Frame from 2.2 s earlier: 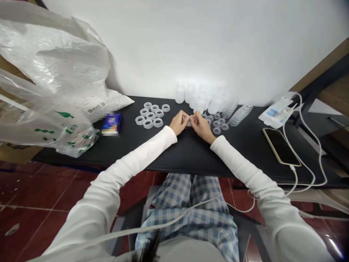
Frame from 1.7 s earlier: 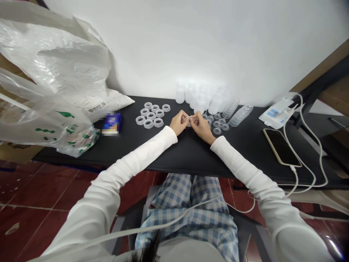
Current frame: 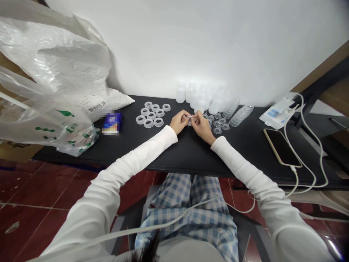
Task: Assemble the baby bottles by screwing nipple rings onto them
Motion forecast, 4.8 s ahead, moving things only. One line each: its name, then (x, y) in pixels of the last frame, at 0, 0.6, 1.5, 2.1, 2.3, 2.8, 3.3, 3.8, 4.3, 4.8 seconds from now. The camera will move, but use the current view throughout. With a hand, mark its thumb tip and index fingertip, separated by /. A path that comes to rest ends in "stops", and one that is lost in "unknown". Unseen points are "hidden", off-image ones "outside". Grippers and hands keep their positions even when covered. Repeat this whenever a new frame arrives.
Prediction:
left hand: (191, 119)/(189, 118) (191, 119)/(187, 119) (191, 121)/(185, 117) (191, 120)/(187, 116) (192, 118)/(187, 115) (192, 117)/(187, 116) (193, 117)/(188, 115) (191, 119)/(187, 115) (190, 117)/(186, 114) (187, 118)/(187, 111)
right hand: (190, 118)/(192, 120) (188, 118)/(193, 121) (189, 118)/(192, 115) (189, 117)/(192, 116) (190, 116)/(192, 115) (191, 115)/(192, 116) (191, 115)/(193, 115) (189, 117)/(193, 115) (187, 118)/(194, 112) (192, 116)/(195, 113)

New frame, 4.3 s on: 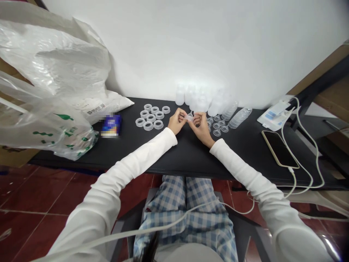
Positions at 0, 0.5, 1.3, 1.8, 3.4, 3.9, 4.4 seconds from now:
translucent screw ring with nipple: (189, 118) (191, 118) (198, 114) (200, 114) (197, 115) stops
frosted baby bottle: (179, 95) (179, 95) (178, 96) (185, 110) (180, 113) stops
left hand: (190, 119)/(186, 116) (187, 121)/(187, 113) (183, 104)/(174, 100) (184, 118)/(180, 107) (172, 105)/(173, 111) (176, 107)/(175, 110) (177, 106)/(175, 110)
right hand: (187, 121)/(193, 114) (192, 118)/(194, 115) (200, 116)/(202, 111) (203, 113)/(205, 110) (200, 119)/(195, 117) (200, 117)/(198, 120) (193, 124)/(194, 113)

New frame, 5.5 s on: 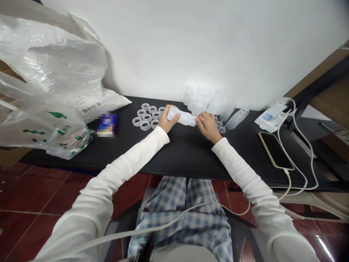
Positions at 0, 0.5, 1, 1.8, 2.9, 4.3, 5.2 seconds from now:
frosted baby bottle: (181, 116) (180, 113) (181, 118) (181, 121) (177, 113) (184, 119) (187, 114)
clear bottle cap: (244, 113) (244, 113) (244, 113) (244, 113) (247, 103) (202, 121) (202, 118)
left hand: (180, 115)/(177, 109) (175, 108)/(176, 107) (179, 113)/(178, 108) (179, 122)/(177, 112) (173, 110)/(172, 104) (185, 115)/(178, 114) (182, 118)/(182, 109)
right hand: (195, 119)/(194, 123) (190, 123)/(193, 113) (190, 129)/(196, 122) (189, 131)/(194, 127) (244, 98)/(246, 96) (205, 115)/(201, 116) (204, 115)/(203, 113)

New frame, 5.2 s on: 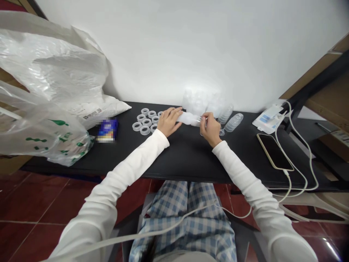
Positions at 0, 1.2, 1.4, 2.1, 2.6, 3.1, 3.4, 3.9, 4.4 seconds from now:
translucent screw ring with nipple: (197, 121) (157, 93) stops
frosted baby bottle: (186, 118) (158, 102) stops
clear bottle cap: (201, 122) (157, 88) stops
translucent screw ring: (161, 114) (171, 117) (172, 117) (187, 121) (192, 123) (189, 123) (188, 124) (188, 126) (188, 127)
clear silicone nipple: hidden hidden (199, 124) (191, 124) (193, 123) (190, 124) (188, 126) (188, 127) (188, 129)
left hand: (181, 121)/(181, 112) (167, 118)/(164, 112) (173, 122)/(173, 118) (185, 116)/(182, 118) (192, 125)/(188, 121) (191, 124)/(186, 120) (191, 125)/(187, 121) (191, 125)/(187, 124) (190, 126)/(187, 126)
right hand: (202, 118)/(201, 116) (204, 131)/(198, 130) (201, 130)/(196, 129) (194, 122)/(193, 122) (193, 122)/(195, 120) (191, 123)/(191, 120) (189, 125)/(192, 124) (188, 125)/(192, 126) (187, 125)/(192, 127)

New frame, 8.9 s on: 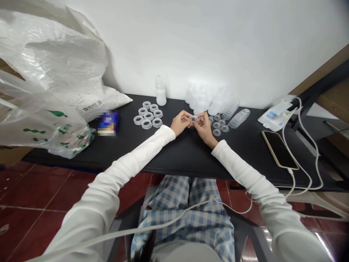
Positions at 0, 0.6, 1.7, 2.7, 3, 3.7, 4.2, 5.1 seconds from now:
translucent screw ring: (194, 119) (193, 120) (192, 119) (205, 115) (204, 115) (202, 110) (196, 117) (197, 118)
clear silicone nipple: (194, 119) (193, 120) (193, 120) (208, 116) (207, 115) (206, 111) (200, 117) (201, 119)
frosted baby bottle: (189, 93) (189, 93) (189, 93) (190, 94) (184, 92) (184, 111) (182, 116) (183, 115)
left hand: (194, 121)/(191, 118) (194, 121)/(190, 117) (191, 119)/(191, 114) (190, 98)/(187, 93) (187, 98)/(182, 96) (187, 115)/(180, 104) (181, 109)/(175, 115) (183, 110)/(179, 111)
right hand: (191, 119)/(197, 118) (193, 118)/(196, 119) (196, 116)/(195, 117) (207, 112)/(211, 115) (206, 112)/(209, 113) (205, 112)/(206, 108) (199, 118)/(199, 116) (199, 118)/(200, 121)

